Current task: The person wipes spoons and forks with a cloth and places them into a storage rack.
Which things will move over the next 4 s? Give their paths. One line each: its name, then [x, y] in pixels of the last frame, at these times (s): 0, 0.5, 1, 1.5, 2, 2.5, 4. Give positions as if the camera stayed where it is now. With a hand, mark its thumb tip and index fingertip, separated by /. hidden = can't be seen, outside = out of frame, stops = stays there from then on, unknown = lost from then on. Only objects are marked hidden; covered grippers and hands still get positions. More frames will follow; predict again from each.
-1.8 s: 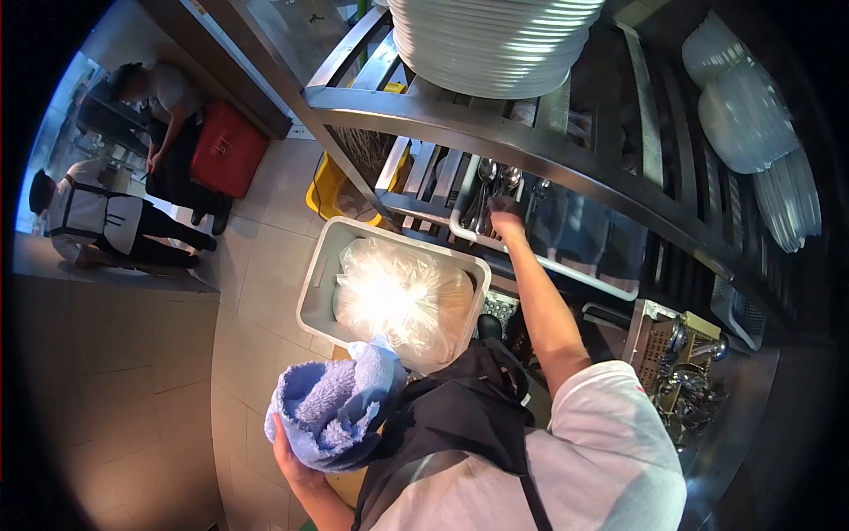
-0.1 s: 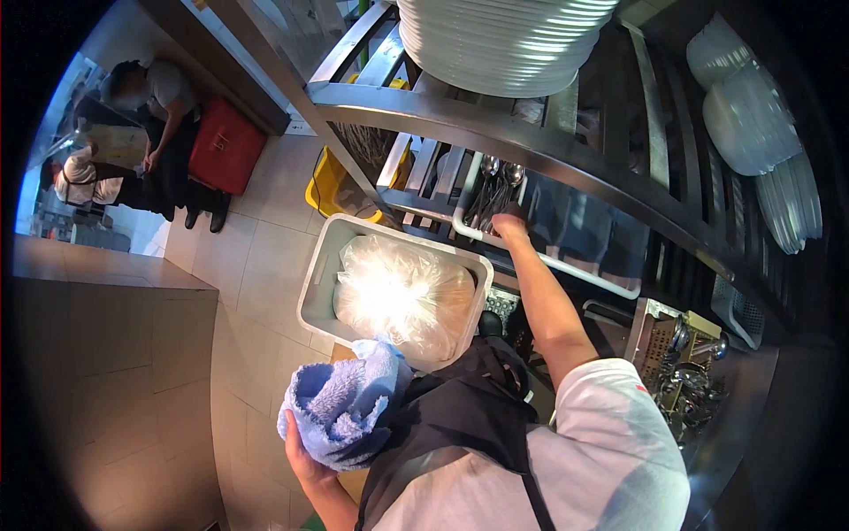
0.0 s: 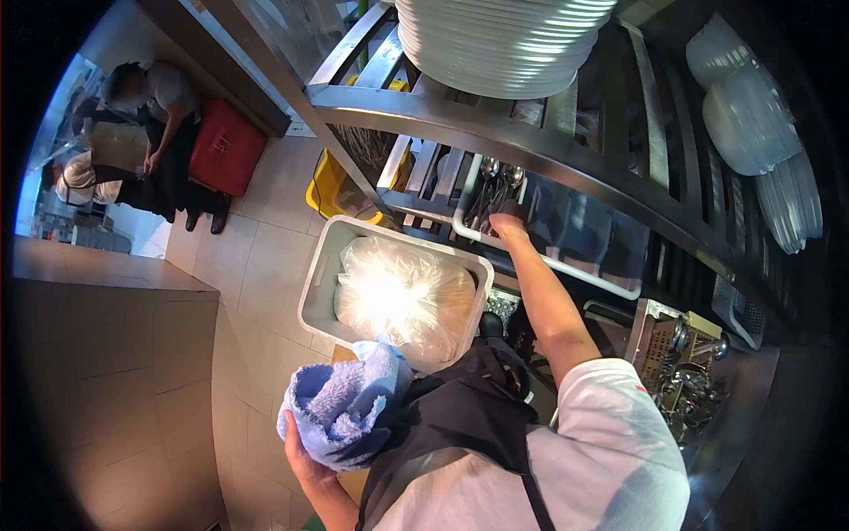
right hand: [492, 210]/[503, 208] [500, 182]/[509, 180] [482, 187]/[491, 187] [483, 185]/[491, 188] [471, 200]/[480, 200] [401, 311]/[394, 310] [689, 385]/[689, 382]

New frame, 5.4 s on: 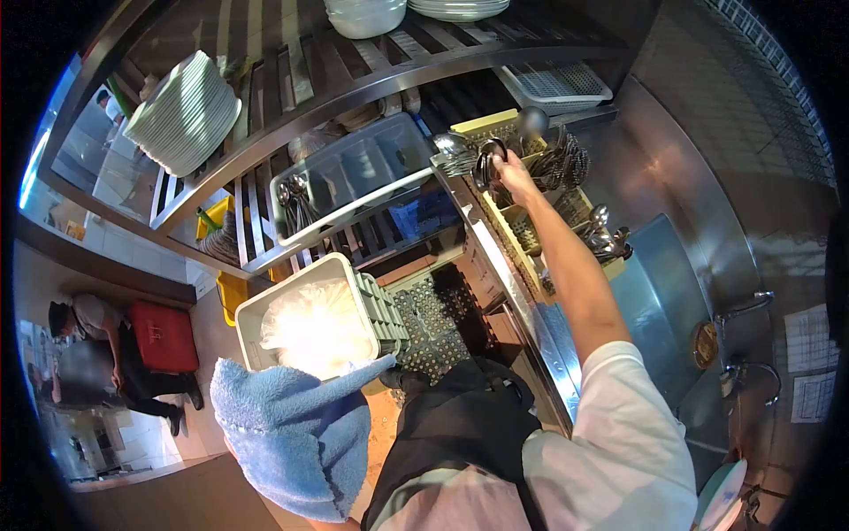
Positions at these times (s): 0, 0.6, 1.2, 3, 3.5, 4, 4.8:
blue cloth: hidden hidden hidden hidden [398, 362] [362, 371] [357, 361]
bunch of metal spoons: [491, 165] [485, 178] [486, 182] [408, 309] [413, 322] [409, 341] [395, 330]
right hand: [494, 156]/[491, 154] [495, 195]/[486, 162] [501, 203]/[483, 164] [387, 324]/[387, 298] [394, 369]/[391, 344] [387, 360]/[392, 329] [378, 351]/[374, 337]

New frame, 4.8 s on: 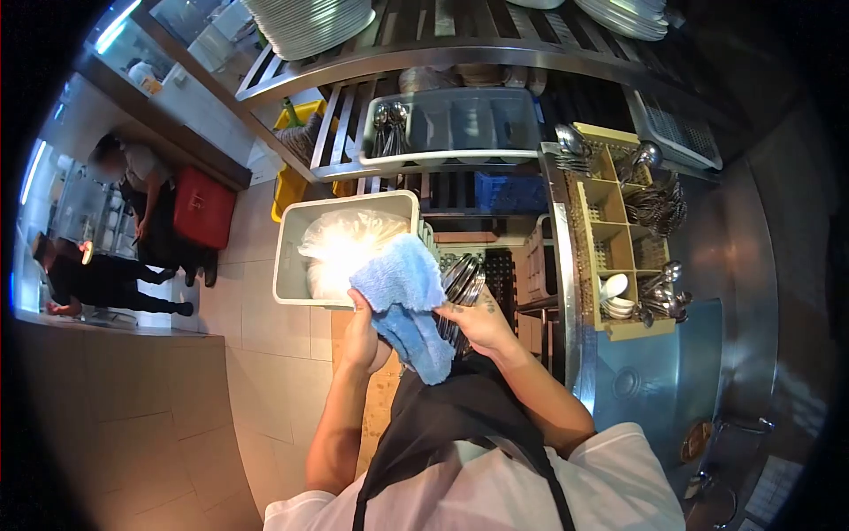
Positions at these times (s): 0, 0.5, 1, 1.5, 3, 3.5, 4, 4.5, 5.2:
blue cloth: [406, 303] [408, 338] [398, 310] [386, 314] [290, 359] [326, 351] [383, 300] [348, 299] [322, 227]
bunch of metal spoons: [459, 288] [435, 278] [437, 268] [412, 285] [151, 327] [141, 385] [246, 331] [321, 263] [298, 201]
left hand: [350, 288]/[391, 273] [387, 309]/[422, 306] [398, 326]/[420, 315] [417, 358]/[408, 322] [195, 369]/[227, 326] [179, 409]/[194, 381] [272, 359]/[289, 355] [349, 303]/[348, 293] [314, 235]/[318, 235]
right hand: [433, 302]/[433, 286] [413, 278]/[411, 280] [420, 278]/[422, 275] [389, 294]/[392, 294] [413, 320]/[404, 335] [499, 229]/[481, 227] [453, 225]/[445, 213] [361, 273]/[355, 264] [342, 194]/[341, 188]

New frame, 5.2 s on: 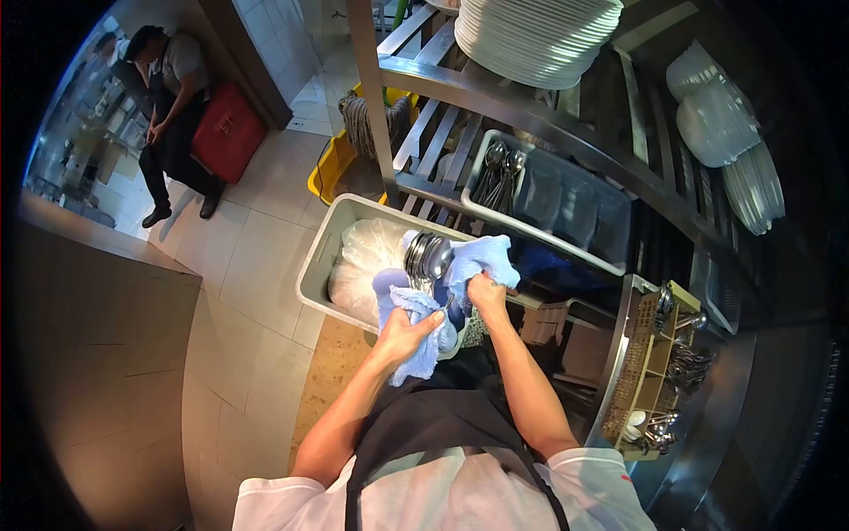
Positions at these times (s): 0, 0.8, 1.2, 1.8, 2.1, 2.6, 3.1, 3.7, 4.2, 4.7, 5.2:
blue cloth: [440, 299] [496, 253] [493, 246] [478, 248] [478, 246] [486, 228] [482, 230] [478, 244] [491, 229] [488, 228] [483, 244]
bunch of metal spoons: [427, 259] [462, 215] [466, 206] [466, 214] [468, 207] [456, 197] [456, 197] [474, 207] [460, 191] [462, 192] [474, 211]
left hand: [443, 318]/[438, 310] [482, 254]/[481, 265] [488, 243]/[487, 253] [473, 249]/[474, 253] [483, 249]/[481, 251] [476, 230]/[472, 234] [471, 228]/[473, 234] [486, 246]/[485, 250] [478, 228]/[475, 239] [480, 225]/[479, 230] [483, 247]/[481, 251]
right hand: [468, 264]/[467, 253] [519, 219]/[516, 210] [514, 215]/[504, 211] [488, 222]/[480, 224] [495, 223]/[490, 222] [507, 193]/[502, 195] [495, 195]/[487, 194] [484, 221]/[484, 212] [518, 190]/[513, 188] [498, 217]/[491, 210] [490, 221]/[482, 217]

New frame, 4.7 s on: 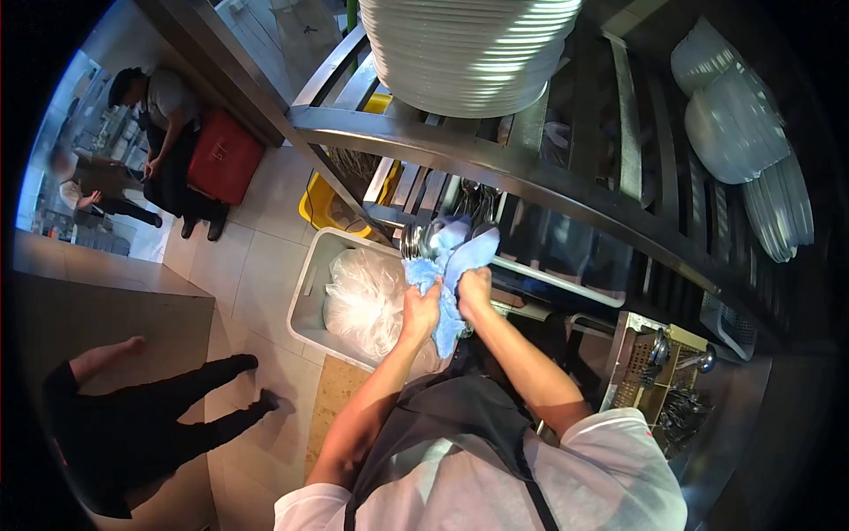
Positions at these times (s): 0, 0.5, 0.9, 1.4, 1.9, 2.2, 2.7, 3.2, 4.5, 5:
blue cloth: [450, 279] [446, 295] [457, 286] [447, 281] [447, 293] [457, 276] [452, 278] [451, 296] stops
bunch of metal spoons: [417, 243] [433, 262] [426, 257] [421, 246] [437, 255] [420, 258] [421, 243] [440, 251] [432, 245] [439, 249]
left hand: [437, 280]/[439, 283] [441, 303]/[442, 305] [442, 302]/[441, 305] [438, 285]/[440, 291] [442, 295]/[445, 298] [443, 301]/[444, 307] [444, 279]/[447, 289] [448, 288]/[452, 290] [439, 278]/[444, 285] [453, 288]/[452, 292]
right hand: [462, 265]/[455, 256] [457, 266]/[448, 261] [476, 243]/[473, 239] [460, 264]/[455, 253] [453, 267]/[448, 257] [493, 233]/[489, 229] [462, 260]/[459, 254] [457, 258]/[448, 261] [454, 247]/[445, 252] [457, 260]/[448, 250]

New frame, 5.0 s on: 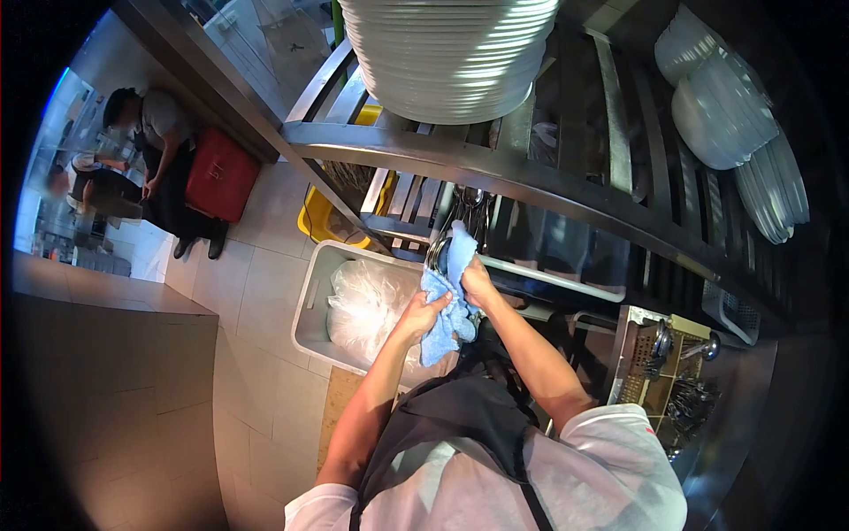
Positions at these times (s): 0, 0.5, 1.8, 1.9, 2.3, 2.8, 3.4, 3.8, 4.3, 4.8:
blue cloth: [450, 295] [451, 278] [449, 292] [451, 289] [448, 286] [452, 281] [456, 288] [452, 279] [445, 276] [443, 294]
bunch of metal spoons: [436, 255] [428, 252] [440, 256] [442, 257] [420, 254] [428, 248] [443, 259] [420, 253] [427, 237] [424, 250]
left hand: [452, 293]/[452, 297] [447, 293]/[448, 298] [448, 294]/[450, 297] [451, 298]/[452, 302] [439, 291]/[440, 303] [435, 278]/[443, 288] [450, 302]/[454, 306] [437, 292]/[438, 305] [441, 267]/[446, 277] [430, 284]/[438, 287]
right hand: [455, 265]/[446, 256] [477, 234]/[474, 226] [459, 263]/[449, 255] [467, 257]/[459, 248] [465, 249]/[460, 242] [465, 229]/[455, 230] [481, 250]/[481, 243] [480, 237]/[476, 236] [449, 257]/[447, 259] [460, 266]/[444, 270]

